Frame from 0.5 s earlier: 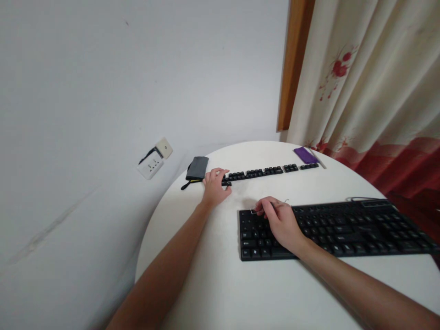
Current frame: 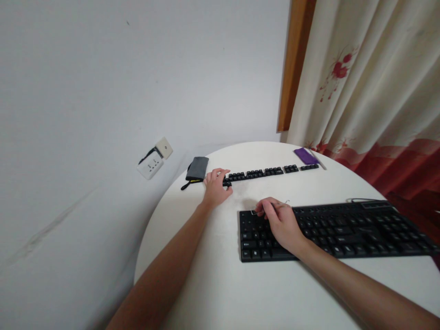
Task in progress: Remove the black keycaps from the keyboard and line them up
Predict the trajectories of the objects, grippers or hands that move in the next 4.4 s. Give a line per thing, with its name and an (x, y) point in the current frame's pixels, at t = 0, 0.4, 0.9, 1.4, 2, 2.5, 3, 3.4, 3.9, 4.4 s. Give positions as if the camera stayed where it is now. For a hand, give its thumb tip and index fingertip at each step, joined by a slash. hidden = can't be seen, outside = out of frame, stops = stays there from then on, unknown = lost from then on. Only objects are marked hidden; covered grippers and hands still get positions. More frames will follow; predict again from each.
left hand: (229, 187)/(229, 172) (228, 187)/(228, 171) (228, 187)/(228, 171) (228, 186)/(228, 171) (220, 187)/(216, 172) (228, 187)/(220, 170) (227, 186)/(219, 170) (225, 188)/(217, 173) stops

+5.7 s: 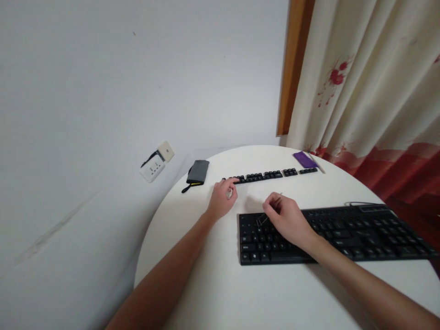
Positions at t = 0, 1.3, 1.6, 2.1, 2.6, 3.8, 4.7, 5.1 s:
wire keycap puller: (270, 210) (270, 213) (270, 213) (271, 213) (271, 207) (272, 202) (277, 200) (277, 200)
black keycap: hidden hidden hidden hidden (257, 217) (257, 201) (238, 194) (238, 194)
left hand: (233, 190)/(238, 182) (240, 195)/(247, 187) (239, 194)/(245, 187) (239, 194)/(246, 189) (246, 194)/(250, 195) (257, 206)/(257, 194) (238, 197)/(242, 196) (241, 199)/(242, 187)
right hand: (264, 203)/(266, 210) (259, 208)/(264, 219) (258, 209)/(264, 219) (258, 209)/(265, 218) (264, 200)/(268, 209) (266, 198)/(259, 202) (270, 193)/(263, 201) (270, 193)/(263, 201)

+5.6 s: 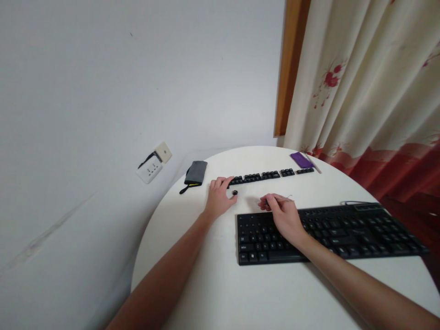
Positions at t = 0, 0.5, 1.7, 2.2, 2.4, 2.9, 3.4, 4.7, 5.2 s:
left hand: (235, 195)/(234, 178) (232, 191)/(230, 176) (231, 189)/(228, 176) (230, 190)/(226, 176) stops

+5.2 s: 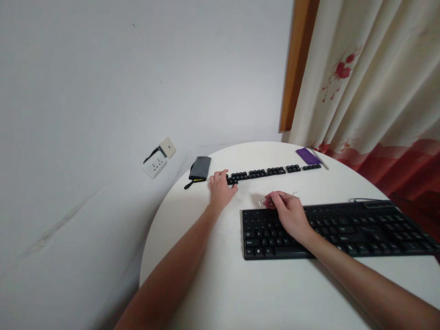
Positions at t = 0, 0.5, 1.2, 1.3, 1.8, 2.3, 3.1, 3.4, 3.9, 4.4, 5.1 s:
wire keycap puller: (277, 198) (279, 196) (276, 205) (275, 210) (278, 206) (277, 198) (282, 197) stops
black keycap: hidden hidden hidden hidden hidden (263, 200) (259, 198) (250, 187) (244, 179) (242, 183) (241, 181)
left hand: (234, 185)/(228, 171) (233, 182)/(232, 172) (255, 202)/(260, 205) (254, 202)/(260, 204) (256, 204)/(261, 206) (264, 207)/(266, 196) (260, 201)/(260, 198) (250, 190)/(252, 187) (245, 179)/(246, 176) (243, 186)/(243, 180) (242, 184)/(240, 171)
right hand: (271, 192)/(266, 202) (274, 190)/(268, 199) (270, 206)/(273, 215) (268, 209)/(271, 218) (271, 205)/(273, 213) (272, 193)/(273, 200) (279, 188)/(279, 201) (278, 188)/(278, 200) (277, 189)/(277, 201) stops

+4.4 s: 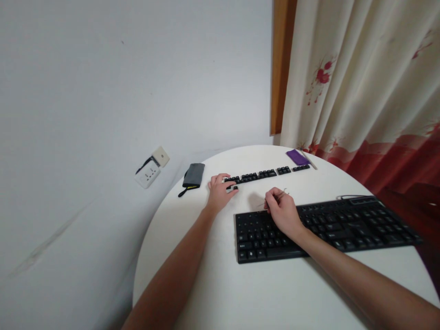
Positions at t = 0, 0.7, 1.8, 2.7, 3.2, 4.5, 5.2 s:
wire keycap puller: (273, 199) (273, 199) (273, 200) (272, 201) (272, 202) (272, 208) (273, 209)
left hand: (237, 191)/(236, 185) (235, 189)/(233, 176) (236, 187)/(232, 175) (235, 187)/(231, 175) (236, 187)/(231, 175) (252, 202)/(256, 203) (252, 202)/(257, 203)
right hand: (266, 193)/(267, 204) (265, 194)/(266, 205) (264, 195)/(266, 207) (264, 196)/(266, 207) (264, 196)/(266, 206) (267, 206)/(270, 215) (268, 210)/(270, 219)

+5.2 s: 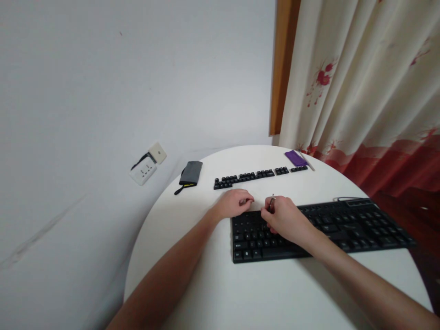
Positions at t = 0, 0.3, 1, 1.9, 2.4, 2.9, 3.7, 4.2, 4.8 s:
wire keycap puller: (270, 209) (266, 215) (277, 198) (271, 195) (277, 194) stops
black keycap: hidden hidden (264, 212) (256, 197) (243, 186) (237, 187) (235, 186) stops
left hand: (249, 202)/(254, 203) (250, 202)/(254, 204) (250, 201)/(254, 202) (258, 201)/(257, 198) (243, 189)/(245, 182) (238, 189)/(239, 188) (236, 187)/(238, 186) (235, 187)/(236, 174) (234, 187)/(235, 173)
right hand: (265, 210)/(267, 219) (262, 215)/(264, 221) (266, 190)/(270, 201) (263, 189)/(265, 198) stops

